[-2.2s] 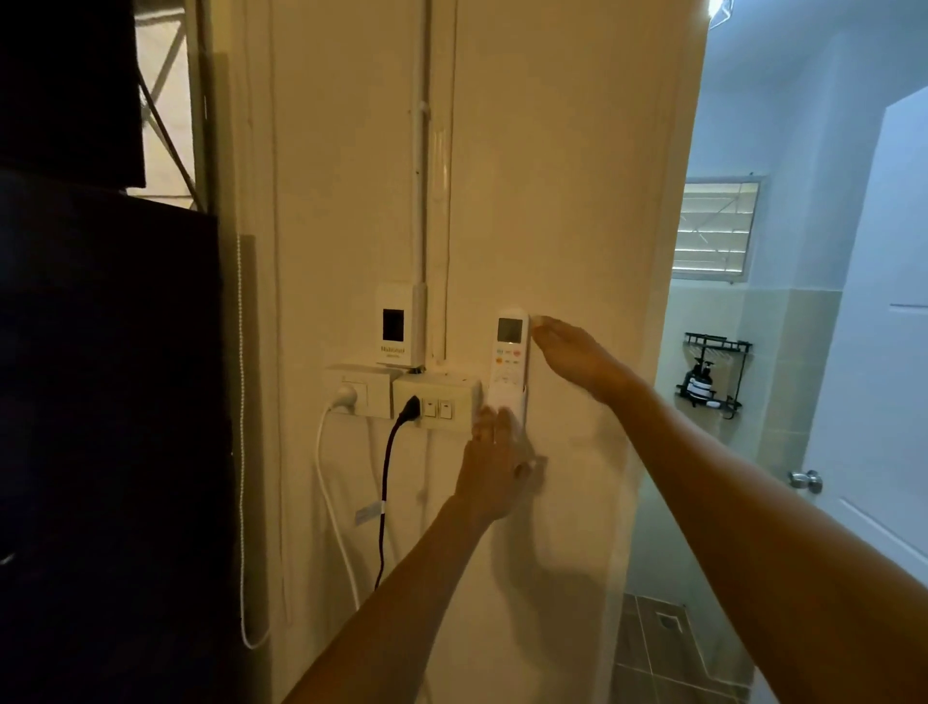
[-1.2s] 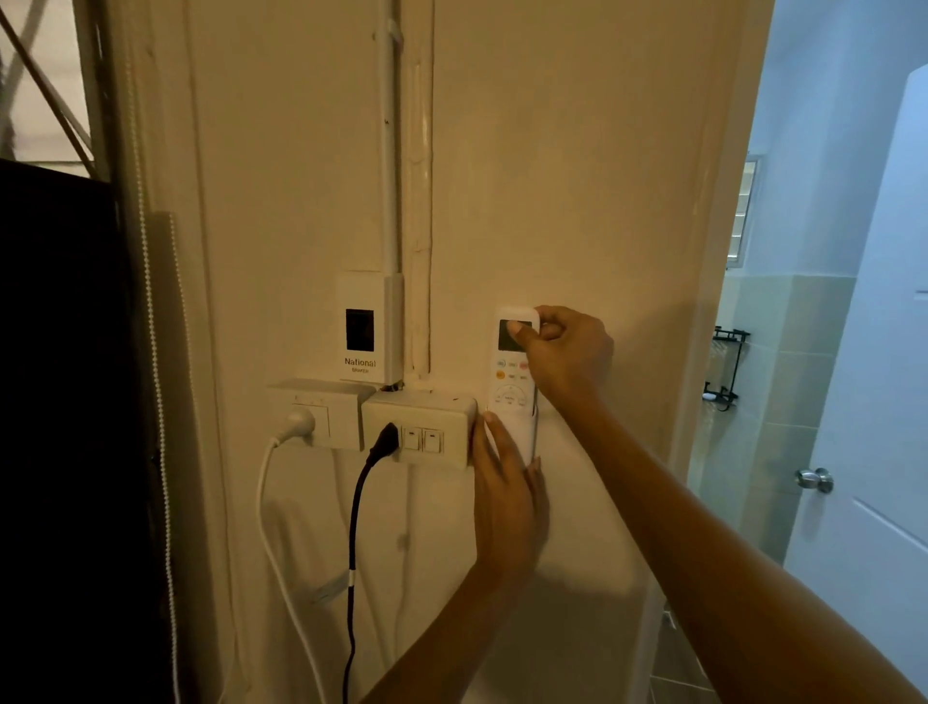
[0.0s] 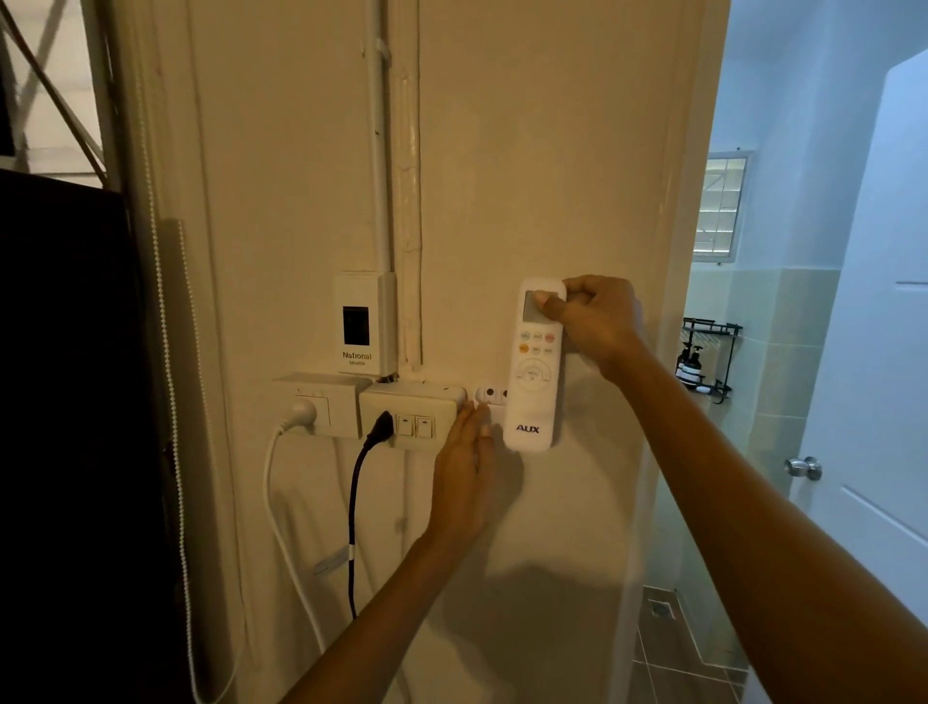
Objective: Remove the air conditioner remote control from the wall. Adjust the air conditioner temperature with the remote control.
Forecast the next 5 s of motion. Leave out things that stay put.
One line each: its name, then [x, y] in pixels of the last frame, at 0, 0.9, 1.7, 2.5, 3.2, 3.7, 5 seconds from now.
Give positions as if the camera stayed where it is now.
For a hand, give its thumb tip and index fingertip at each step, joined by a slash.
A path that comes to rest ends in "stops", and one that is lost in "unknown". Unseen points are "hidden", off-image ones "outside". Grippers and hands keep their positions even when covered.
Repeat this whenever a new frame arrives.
white AUX air conditioner remote control: [535, 364] [506, 466] [265, 515] hidden hidden hidden hidden
left hand: [489, 424]/[486, 394] [496, 503]/[504, 460] [204, 594]/[213, 513] unknown
right hand: [534, 291]/[548, 295] [502, 373]/[509, 379] [264, 558]/[247, 538] unknown

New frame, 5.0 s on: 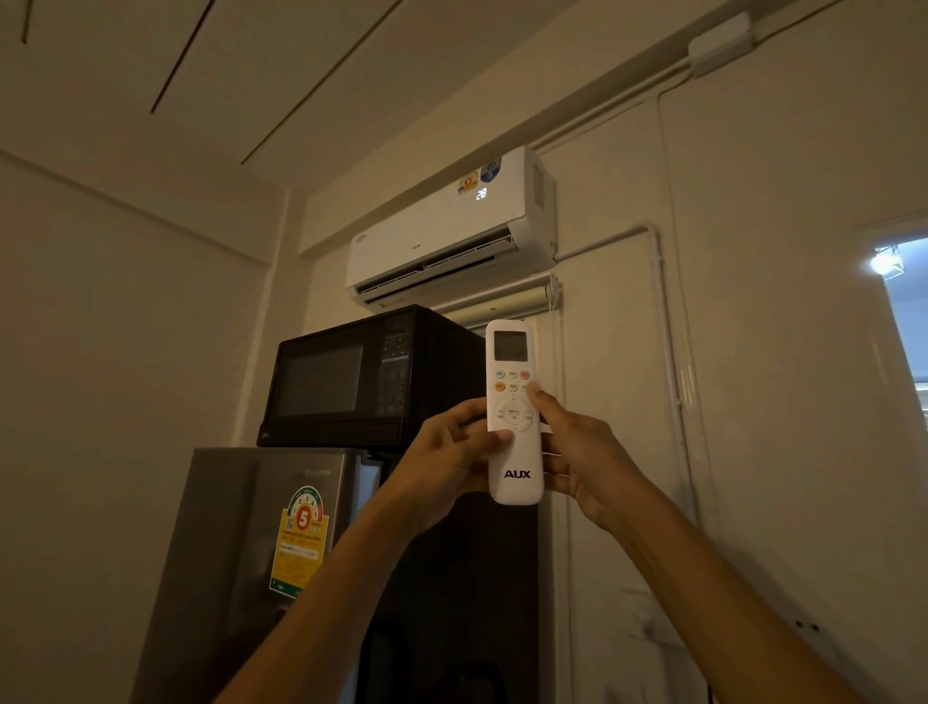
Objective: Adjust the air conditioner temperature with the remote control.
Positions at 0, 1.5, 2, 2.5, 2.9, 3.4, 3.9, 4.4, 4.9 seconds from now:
white AUX air conditioner remote control: [513, 411] [505, 439] [500, 443] stops
left hand: [504, 434]/[511, 400] [494, 460]/[503, 421] [490, 465]/[497, 424] [488, 466]/[496, 425] [487, 467]/[496, 426] [494, 472]/[502, 428] stops
right hand: [530, 388]/[524, 403] [514, 413]/[515, 433] [508, 416]/[510, 435] [507, 419]/[505, 438] [506, 419]/[504, 438] [510, 421]/[508, 438] [509, 421]/[509, 440] [510, 422]/[505, 442] [513, 432]/[503, 442]

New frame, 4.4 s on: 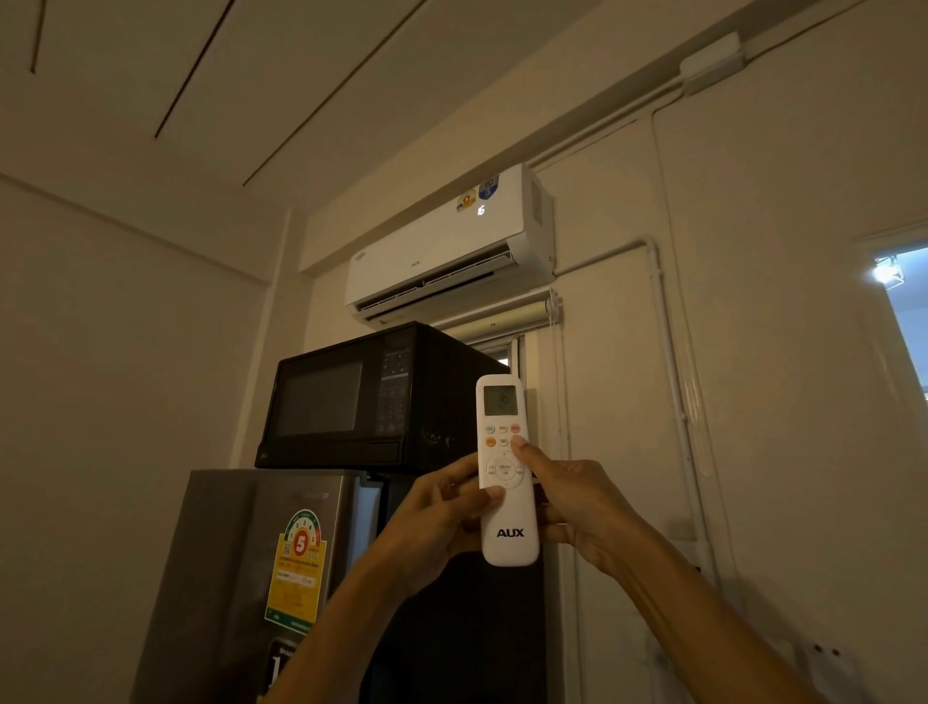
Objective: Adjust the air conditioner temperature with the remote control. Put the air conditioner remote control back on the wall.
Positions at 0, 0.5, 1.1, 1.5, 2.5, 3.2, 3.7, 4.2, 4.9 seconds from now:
white AUX air conditioner remote control: [506, 467] [504, 469] [505, 473] [508, 476] [508, 478] [519, 497] [583, 639] outside outside
left hand: [497, 494]/[505, 450] [494, 496]/[502, 452] [493, 500]/[500, 454] [496, 501]/[505, 457] [498, 507]/[505, 459] [508, 528]/[516, 480] [579, 678]/[578, 612] outside outside
right hand: [513, 440]/[508, 462] [516, 451]/[505, 461] [516, 499]/[504, 464] [519, 502]/[510, 467] [519, 503]/[511, 469] [532, 526]/[519, 487] [601, 683]/[585, 627] outside [805, 670]/[786, 656]

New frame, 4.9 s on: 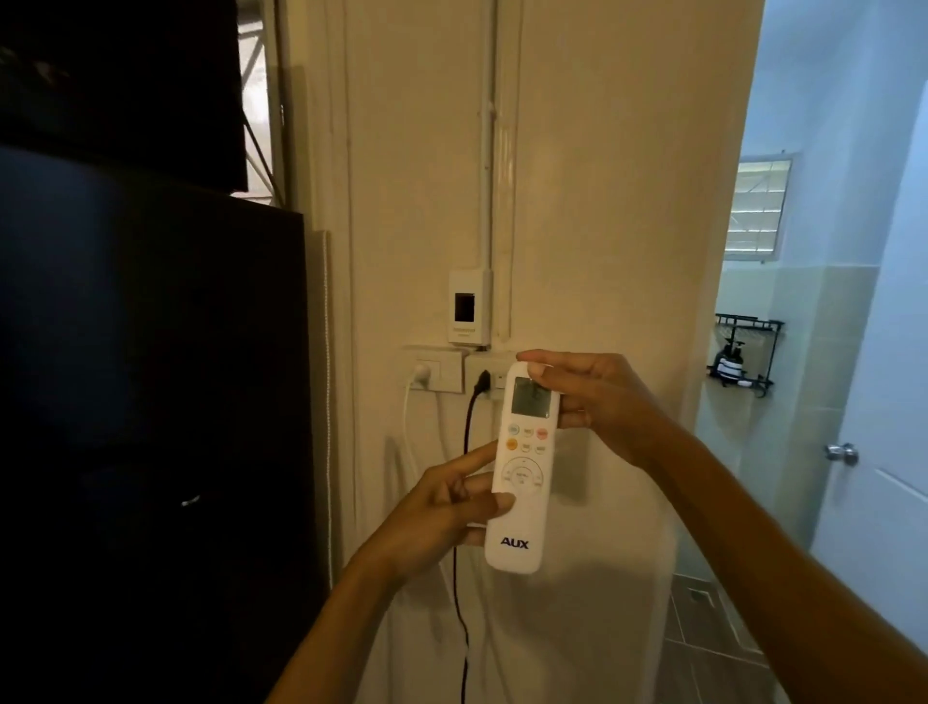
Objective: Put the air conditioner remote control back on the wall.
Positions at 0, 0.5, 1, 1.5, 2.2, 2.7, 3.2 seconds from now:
white AUX air conditioner remote control: [523, 466] [574, 426] [580, 384] [596, 306] [575, 328] [573, 337] [572, 343]
left hand: [509, 497]/[517, 436] [563, 452]/[569, 406] [572, 406]/[575, 370] [575, 401]/[562, 372] [591, 397]/[553, 367] stops
right hand: [534, 366]/[519, 355] [582, 360]/[568, 352] [585, 324]/[574, 318] [607, 248]/[600, 243] [579, 271]/[570, 267] [573, 280]/[570, 275] [570, 282]/[567, 282]

